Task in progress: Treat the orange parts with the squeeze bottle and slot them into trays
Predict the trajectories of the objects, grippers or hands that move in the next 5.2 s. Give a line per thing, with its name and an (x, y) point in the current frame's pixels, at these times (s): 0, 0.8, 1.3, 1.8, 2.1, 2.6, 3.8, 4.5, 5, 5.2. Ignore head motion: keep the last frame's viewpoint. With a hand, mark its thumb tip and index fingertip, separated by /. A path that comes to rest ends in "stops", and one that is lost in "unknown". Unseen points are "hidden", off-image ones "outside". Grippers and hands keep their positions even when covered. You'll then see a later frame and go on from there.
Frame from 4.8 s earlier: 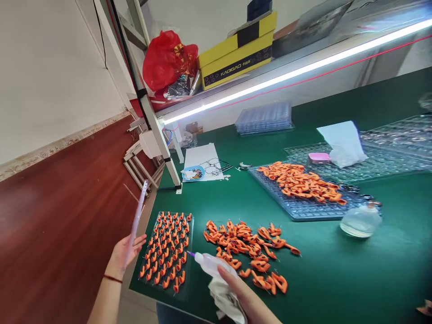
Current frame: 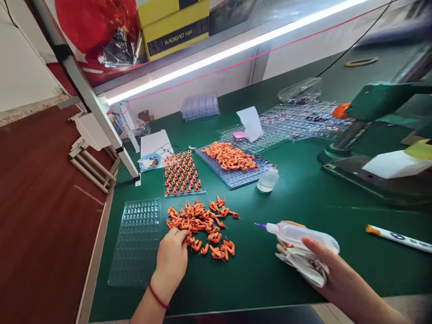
squeeze bottle with purple nozzle: hidden (324, 248) (313, 268) (306, 278) (302, 284) (281, 283) (287, 286) (299, 288) (300, 306) (299, 305)
crumpled white wiping cloth: hidden (323, 276) (315, 298) (306, 302) (300, 305) (290, 311) (291, 312) (290, 305) hidden hidden
small orange part: hidden (185, 247) (225, 283) (232, 281) (234, 282) (251, 300) (263, 298) (234, 283) stops
left hand: (183, 242)/(193, 235) (185, 250)/(184, 259) (221, 282)/(225, 279) (225, 288)/(232, 279) (227, 285)/(232, 280) (256, 301)/(256, 304) (262, 299)/(263, 308) (229, 290)/(235, 280) stops

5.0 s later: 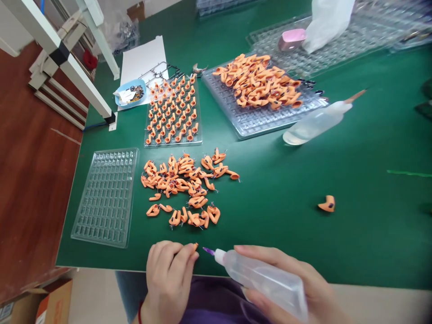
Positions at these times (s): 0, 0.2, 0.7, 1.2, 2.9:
squeeze bottle with purple nozzle: (265, 282) (265, 281) (264, 282) (256, 276) (270, 293)
crumpled white wiping cloth: hidden hidden hidden (250, 307) outside
small orange part: (194, 247) (194, 246) (195, 246) (214, 272) (234, 305)
left hand: (188, 252)/(195, 246) (188, 253)/(195, 246) (188, 253)/(194, 246) (205, 273)/(212, 270) (221, 299)/(228, 297)
right hand: (243, 280)/(236, 253) (244, 279)/(237, 253) (243, 278)/(236, 252) (233, 276)/(234, 249) (248, 300)/(243, 258)

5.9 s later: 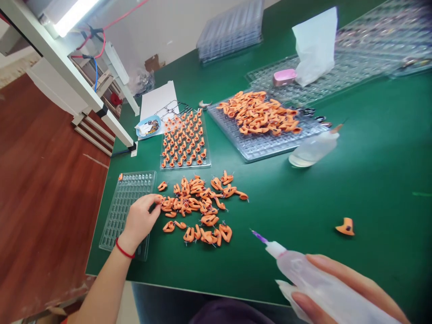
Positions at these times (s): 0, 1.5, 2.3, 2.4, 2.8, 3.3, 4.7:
squeeze bottle with purple nozzle: hidden (281, 303) (276, 301) (276, 301) (264, 291) (278, 307) (294, 293)
crumpled white wiping cloth: hidden (264, 318) hidden hidden hidden outside outside
small orange part: (161, 201) (206, 268) (206, 268) (207, 267) (224, 287) (238, 303) (240, 305)
left hand: (158, 203)/(163, 202) (203, 268)/(208, 268) (204, 269)/(207, 268) (204, 268)/(207, 268) (227, 288)/(224, 287) (246, 308)/(239, 301) (233, 300)/(239, 303)

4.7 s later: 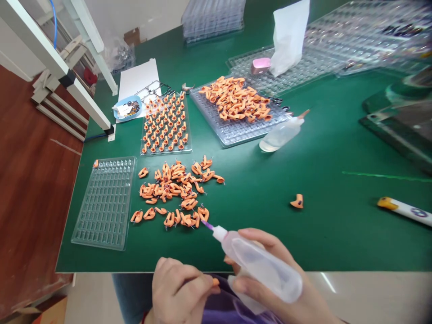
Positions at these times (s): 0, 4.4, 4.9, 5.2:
squeeze bottle with purple nozzle: (261, 265) (256, 277) (250, 278) (251, 278)
crumpled white wiping cloth: (247, 295) (237, 293) stops
small orange part: (215, 283) (105, 164) stops
left hand: (208, 278)/(214, 281) (178, 261)/(186, 255) stops
right hand: (234, 275)/(236, 239) (239, 282)/(228, 251) (232, 280)/(222, 253) (229, 280)/(222, 254)

